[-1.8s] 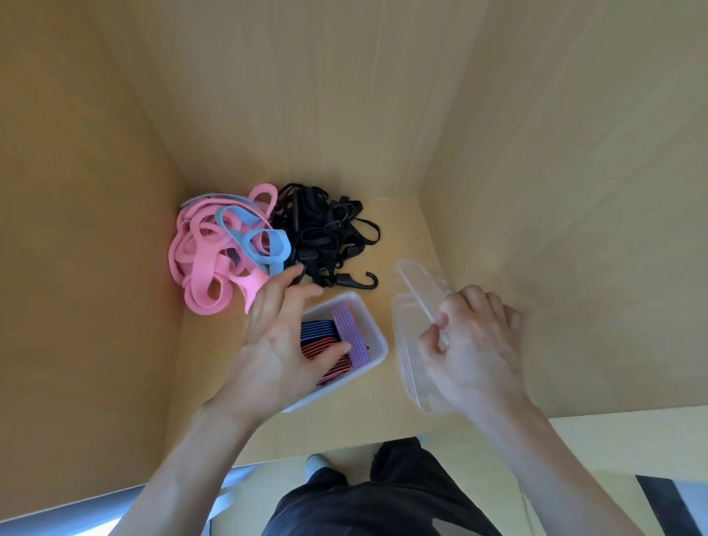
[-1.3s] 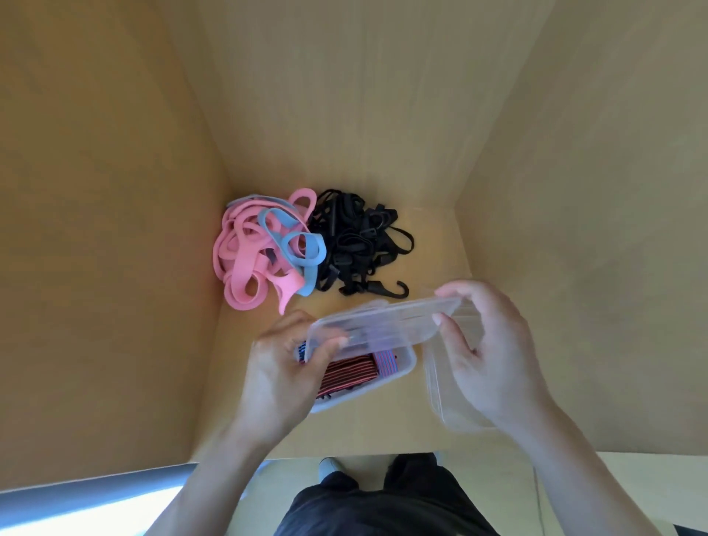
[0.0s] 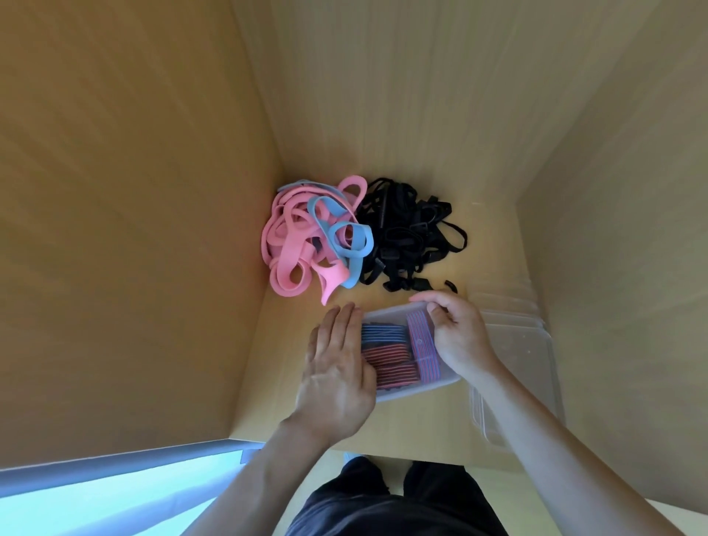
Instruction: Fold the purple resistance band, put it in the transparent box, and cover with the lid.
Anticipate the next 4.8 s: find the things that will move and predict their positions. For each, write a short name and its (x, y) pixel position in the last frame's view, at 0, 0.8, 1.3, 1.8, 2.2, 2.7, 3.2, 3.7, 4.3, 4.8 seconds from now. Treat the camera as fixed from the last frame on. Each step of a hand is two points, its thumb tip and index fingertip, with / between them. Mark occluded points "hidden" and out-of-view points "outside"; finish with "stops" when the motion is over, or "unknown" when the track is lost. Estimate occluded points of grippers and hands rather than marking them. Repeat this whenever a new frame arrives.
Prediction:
transparent box with striped bands: (396, 354) (392, 350) (389, 349) (393, 352) (385, 347) (398, 344) (396, 343) (400, 329) (413, 335) (414, 324)
transparent lid: (396, 350) (392, 348) (389, 346) (394, 349) (386, 344) (402, 336) (399, 336) (408, 318) (428, 322) (438, 314)
left hand: (362, 357)/(355, 307) (351, 318)/(353, 287) (338, 320)/(344, 296) (347, 340)/(352, 308) (344, 339)/(340, 300) (378, 349)/(364, 298) (374, 351)/(365, 309) (373, 360)/(354, 300) (384, 306)/(375, 273) (384, 287)/(379, 251)
right hand: (433, 303)/(410, 300) (384, 392)/(387, 313) (381, 387)/(401, 312) (375, 389)/(383, 315) (366, 384)/(386, 307) (382, 357)/(405, 297) (378, 355)/(411, 288) (388, 338)/(420, 273) (411, 312)/(418, 282) (428, 299)/(422, 283)

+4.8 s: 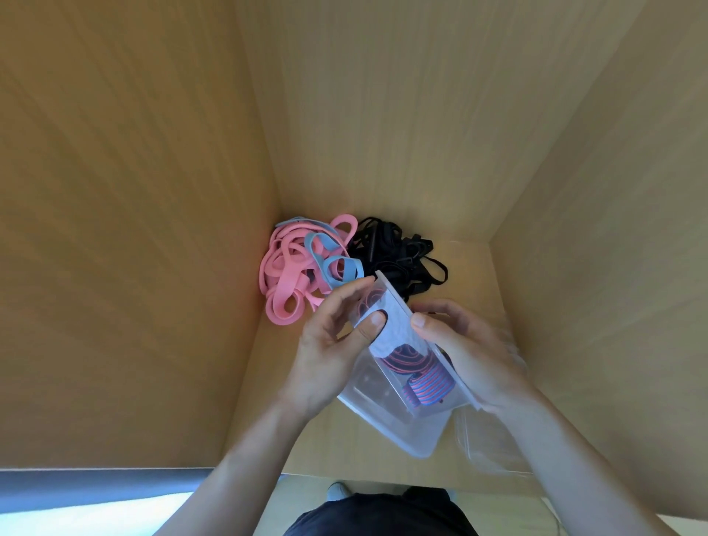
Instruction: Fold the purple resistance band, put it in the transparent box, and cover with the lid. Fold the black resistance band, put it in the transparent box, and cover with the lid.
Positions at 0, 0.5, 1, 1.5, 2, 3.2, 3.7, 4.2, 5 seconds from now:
transparent box with striped bands: (405, 348) (404, 327) (394, 317) (445, 291) (475, 260) (479, 265) (487, 280) stops
transparent lid: (426, 339) (427, 322) (409, 314) (450, 287) (477, 256) (482, 262) (490, 277) stops
empty transparent box: (393, 406) (393, 406) (393, 406) (393, 406) (386, 391) (375, 384) stops
stack of transparent lids: (490, 420) (490, 420) (490, 420) (490, 420) (490, 420) (492, 376) (499, 373) (499, 363) (499, 363)
left hand: (378, 315)/(373, 283) (399, 323)/(390, 291) (380, 308)/(404, 300) (385, 309)/(399, 302) (337, 378)/(355, 342) (475, 433)/(501, 387) (480, 426)/(510, 374) (454, 387)/(457, 350) (317, 377)/(339, 328)
right hand: (418, 326)/(411, 312) (419, 299)/(412, 297) (381, 351)/(399, 286) (428, 342)/(444, 274) (461, 293)/(465, 237) (484, 306)/(467, 253) (491, 321)/(476, 268) (471, 302)/(472, 263) (384, 339)/(377, 350)

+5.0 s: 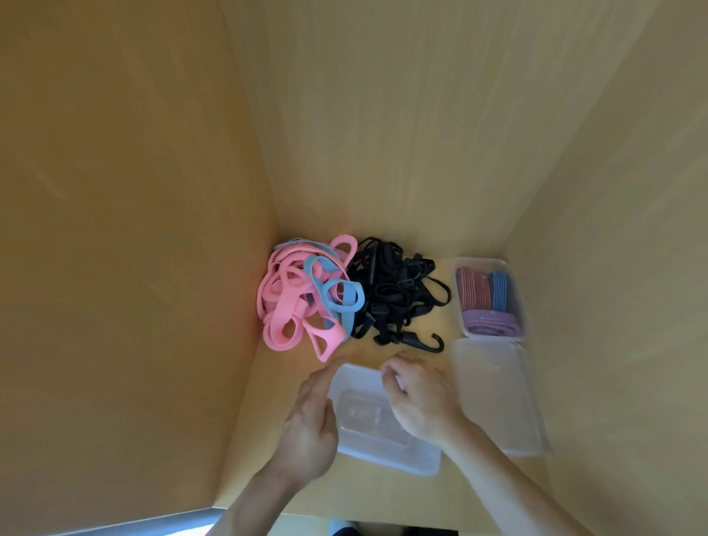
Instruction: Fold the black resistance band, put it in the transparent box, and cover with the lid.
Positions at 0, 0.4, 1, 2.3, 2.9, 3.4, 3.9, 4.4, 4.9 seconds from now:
empty transparent box: (382, 421) (385, 422) (416, 425) (416, 425) (416, 425) (416, 425) (416, 425) (416, 425) hidden
black resistance band with hooks: (395, 312) (401, 313) (414, 268) (458, 200) (470, 104) (470, 104) (453, 128) (459, 123) (464, 89)
left hand: (318, 408)/(341, 356) (344, 408)/(342, 362) (342, 338)/(355, 311) (342, 230)/(342, 229) (426, 239)/(423, 232) (432, 122)/(420, 127) (400, 131)/(420, 126) (360, 134)/(372, 125) (309, 190)/(317, 188)
right hand: (388, 367)/(381, 378) (400, 346)/(406, 333) (427, 241)/(434, 237) (586, 70)/(582, 83) outside outside (542, 63)/(554, 65) (630, 5)/(619, 27) outside

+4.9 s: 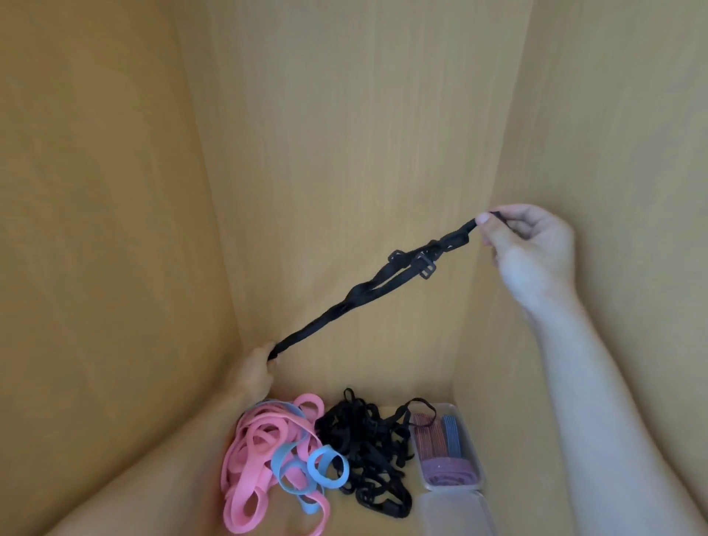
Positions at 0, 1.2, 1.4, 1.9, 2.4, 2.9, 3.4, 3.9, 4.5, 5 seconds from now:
black resistance band with hooks: (374, 287) (395, 311) (391, 306) (369, 352) (377, 353) (381, 350) (411, 358) (408, 340) (384, 396) (349, 375)
left hand: (272, 357)/(279, 354) (306, 338)/(320, 335) (297, 354)/(303, 355) (313, 316)/(327, 313) (356, 270)/(373, 274) (376, 269)/(394, 268) (363, 287)/(359, 282) (344, 273)/(327, 274) (353, 291)/(350, 295) (306, 332)/(326, 363)
right hand: (482, 213)/(488, 214) (478, 252)/(470, 239) (481, 244)/(476, 227) (448, 332)/(439, 324) (429, 356)/(413, 350) (359, 298)/(361, 284) (373, 288)/(375, 303) (384, 304)/(378, 324) (351, 345)/(347, 362) (326, 368)/(331, 363)

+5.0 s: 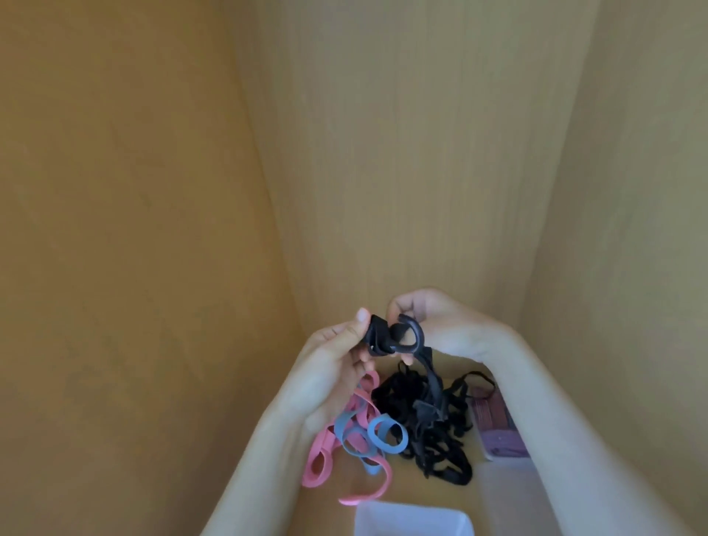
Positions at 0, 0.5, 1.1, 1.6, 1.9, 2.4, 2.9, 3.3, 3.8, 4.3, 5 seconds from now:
black resistance band with hooks: (412, 351) (398, 343) (396, 338) (402, 293) (399, 330) (362, 377) (352, 338) (357, 316) (343, 311) (371, 352) (371, 446)
left hand: (369, 310)/(388, 340) (373, 339)/(362, 353) (343, 295)/(338, 303) (371, 264)/(371, 278) (390, 302)/(395, 318) (345, 362)/(318, 380) (323, 323)/(313, 334) (318, 299)/(318, 315) (303, 299)/(313, 304) (336, 327)/(353, 340) (357, 432)/(335, 437)
right hand: (388, 345)/(394, 340) (398, 341)/(381, 329) (382, 337)/(381, 323) (390, 321)/(379, 334) (396, 327)/(408, 340) (383, 380)/(379, 374) (369, 361)/(378, 349) (368, 372)/(371, 353) (379, 371)/(383, 396) (399, 375)/(398, 385) (402, 376)/(395, 378)

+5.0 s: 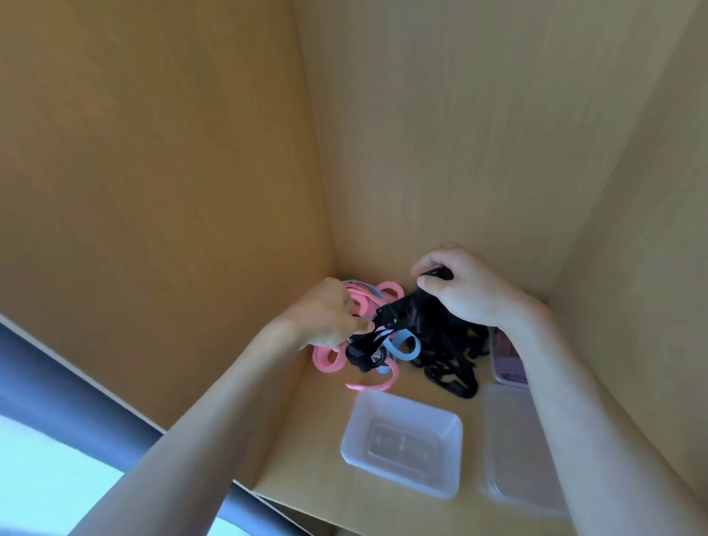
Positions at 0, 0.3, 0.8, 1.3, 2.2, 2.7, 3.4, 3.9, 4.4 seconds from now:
black resistance band with hooks: (376, 337) (368, 301) (368, 268) (408, 258) (376, 320) (384, 310) (388, 308) (398, 315) (448, 348)
left hand: (366, 325)/(343, 323) (342, 289)/(323, 306) (351, 254)/(357, 270) (383, 236)/(381, 258) (361, 300)/(345, 321) (375, 307)/(366, 317) (354, 300)/(353, 315) unknown
right hand: (418, 280)/(410, 280) (420, 265)/(407, 265) (380, 308)/(373, 304) (424, 299)/(418, 311) (397, 330)/(392, 315) (408, 333)/(392, 321) (406, 336)/(423, 337) (451, 333)/(444, 315) (425, 338)/(421, 325)

